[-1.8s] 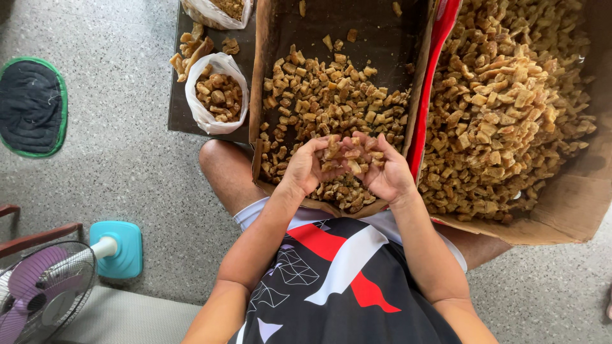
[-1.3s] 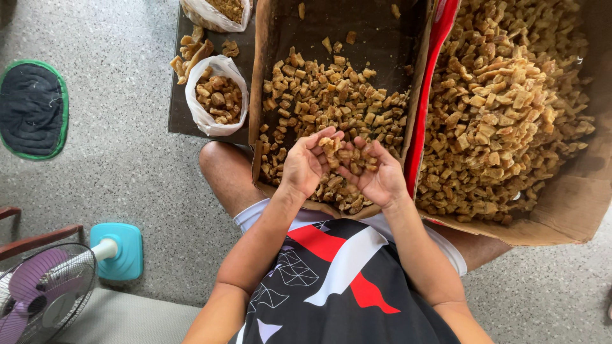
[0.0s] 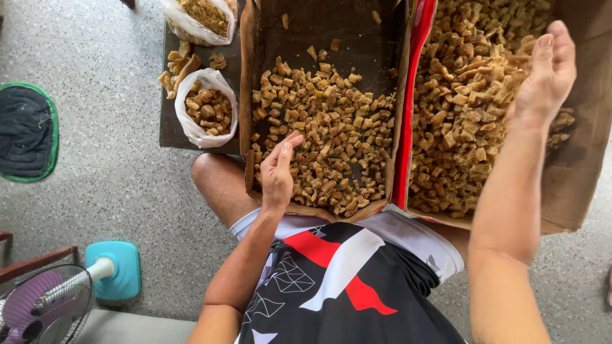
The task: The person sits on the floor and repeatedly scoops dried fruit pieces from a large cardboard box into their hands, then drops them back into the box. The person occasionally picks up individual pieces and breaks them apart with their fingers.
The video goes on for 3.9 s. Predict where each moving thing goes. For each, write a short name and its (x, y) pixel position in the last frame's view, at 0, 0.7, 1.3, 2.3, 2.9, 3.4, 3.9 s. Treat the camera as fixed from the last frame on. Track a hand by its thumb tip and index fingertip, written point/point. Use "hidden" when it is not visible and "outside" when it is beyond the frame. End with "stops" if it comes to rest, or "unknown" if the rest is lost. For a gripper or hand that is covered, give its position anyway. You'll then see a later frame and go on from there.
handful of dried fruit pieces: hidden (318, 164) (323, 151) (339, 162) stops
left hand: (286, 146)/(300, 137) (317, 175)/(309, 142) (318, 148)/(317, 139) (306, 147)/(317, 137) (299, 143)/(321, 141) (307, 149)/(327, 141) (304, 142)/(324, 136)
right hand: (546, 37)/(552, 25) (325, 191)/(321, 146) (324, 165)/(326, 145) (377, 141)/(351, 140) (383, 141)/(352, 140) (372, 147)/(352, 140) (376, 144)/(348, 139)

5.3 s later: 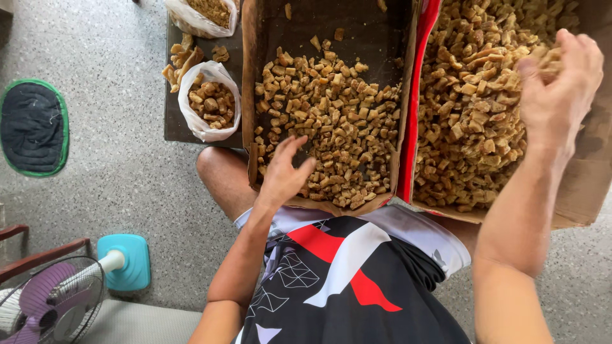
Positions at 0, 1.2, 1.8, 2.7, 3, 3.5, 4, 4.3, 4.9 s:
handful of dried fruit pieces: hidden (330, 156) (340, 157) (343, 158) (344, 158) (342, 163) (336, 164) (342, 165) (352, 162)
left hand: (311, 162)/(302, 139) (305, 129)/(329, 131) (304, 138)/(321, 132) (305, 135)/(325, 129) (308, 140)/(332, 127) (318, 138)/(335, 133) (318, 138)/(332, 133) (319, 150)/(346, 142) (350, 170)/(355, 160)
right hand: (533, 63)/(562, 44) (356, 146)/(346, 139) (377, 141)/(357, 134) (383, 141)/(359, 133) (381, 143)/(361, 136) (371, 149)/(353, 141) (359, 153)/(341, 148) (360, 144)/(337, 143) (366, 142)/(349, 139)

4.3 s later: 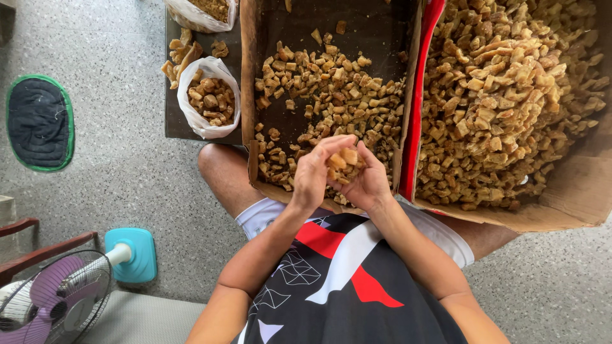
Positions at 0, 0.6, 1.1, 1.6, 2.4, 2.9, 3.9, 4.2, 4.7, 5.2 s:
handful of dried fruit pieces: (344, 164) (354, 161) (411, 156) (586, 69) hidden hidden hidden hidden hidden hidden
handful of dried fruit pieces: hidden hidden hidden hidden (323, 139) (337, 155) (333, 162) (339, 165) (348, 168) (431, 164)
left hand: (320, 151)/(348, 142) (352, 170)/(357, 159) (350, 167)/(353, 153) (312, 165)/(304, 136) (321, 133)/(319, 128) (308, 150)/(315, 138) (301, 141)/(328, 139) (317, 155)/(326, 150) (339, 157)/(345, 154) (331, 162)/(329, 148)
right hand: (363, 142)/(340, 142) (369, 140)/(352, 137) (430, 136)/(412, 132) (550, 105)/(588, 81) (320, 151)/(323, 130) (374, 138)/(349, 137) (382, 143)/(360, 134) (379, 146)/(353, 143) (373, 145)/(344, 153) (435, 139)/(434, 146)

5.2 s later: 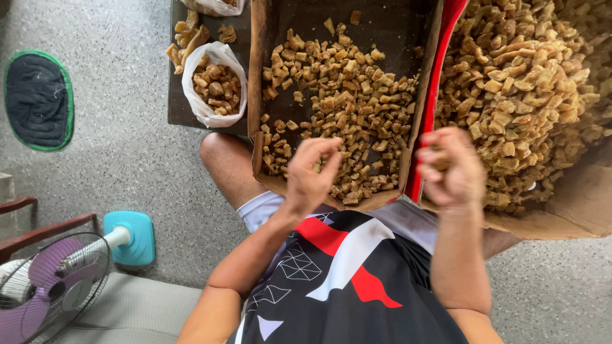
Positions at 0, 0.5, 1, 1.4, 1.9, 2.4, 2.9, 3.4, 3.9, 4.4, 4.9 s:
left hand: (337, 155)/(336, 141) (318, 186)/(311, 138) (333, 165)/(322, 132) (326, 161)/(314, 131) (320, 154)/(311, 136) (315, 139)/(306, 123) (309, 141)/(308, 136) (288, 140)/(289, 134) (312, 149)/(308, 132) (303, 155)/(303, 148) (299, 138)/(304, 138)
right hand: (445, 136)/(444, 142) (372, 183)/(373, 148) (359, 76)/(392, 62) (340, 101)/(348, 96) (312, 123)/(324, 109) (313, 61)/(327, 44) (270, 51)/(270, 24) (305, 141)/(295, 124) (304, 16)/outside (349, 19)/(356, 11) (316, 154)/(309, 119)

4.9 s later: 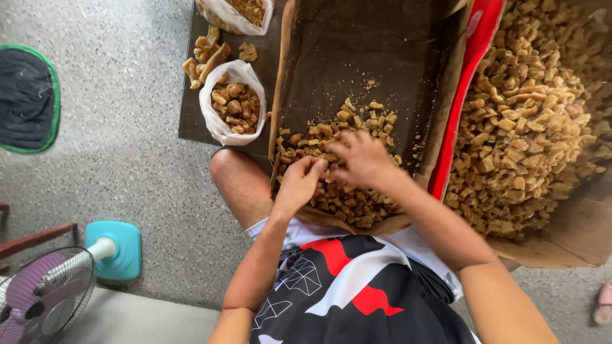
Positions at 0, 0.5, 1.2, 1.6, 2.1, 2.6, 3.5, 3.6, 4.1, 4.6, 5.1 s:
handful of dried fruit pieces: hidden (333, 181) (369, 188) (381, 193) (380, 195) (379, 196) (363, 193) (363, 193) (360, 189) (367, 191) (375, 192)
left hand: (319, 162)/(322, 161) (319, 164)/(341, 158) (347, 191)/(352, 170) (356, 190)/(360, 173) (374, 204)/(377, 184) (373, 203)/(373, 188) (355, 190)/(361, 180) (355, 190)/(359, 181) (353, 176)/(356, 171) (344, 164)/(355, 169) (341, 169)/(359, 174)
right hand: (334, 178)/(329, 143) (359, 196)/(361, 181) (410, 174)/(384, 163) (433, 175)/(397, 184) (382, 188)/(376, 185) (379, 195)/(378, 193) (364, 203)/(371, 189) (363, 203)/(370, 190) (367, 187)/(367, 182) (398, 171)/(369, 168) (407, 177)/(375, 170)

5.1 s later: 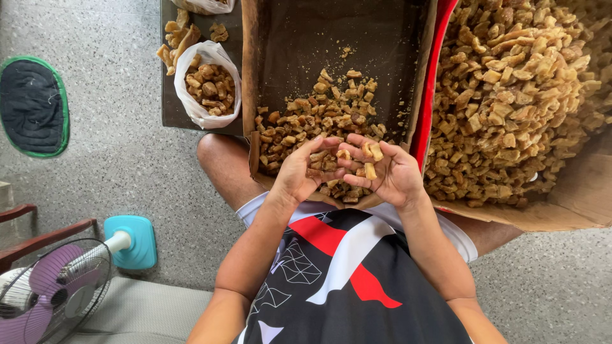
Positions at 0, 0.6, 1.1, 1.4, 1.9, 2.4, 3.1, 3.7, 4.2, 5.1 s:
handful of dried fruit pieces: (352, 160) (351, 159) (489, 120) (566, 65) hidden hidden hidden hidden hidden hidden
left hand: (315, 138)/(334, 142) (297, 137)/(347, 124) (301, 136)/(322, 128) (325, 170)/(315, 140) (339, 148)/(334, 136) (314, 137)/(324, 139) (315, 143)/(330, 140) (358, 169)/(353, 151) (345, 161)/(349, 139) (321, 146)/(341, 135)
right hand: (384, 141)/(350, 137) (381, 141)/(355, 137) (522, 104)/(506, 98) (517, 103)/(544, 74) (343, 177)/(351, 135) (368, 136)/(352, 132) (393, 131)/(356, 128) (387, 133)/(344, 135) (360, 161)/(361, 147) (381, 141)/(364, 138)

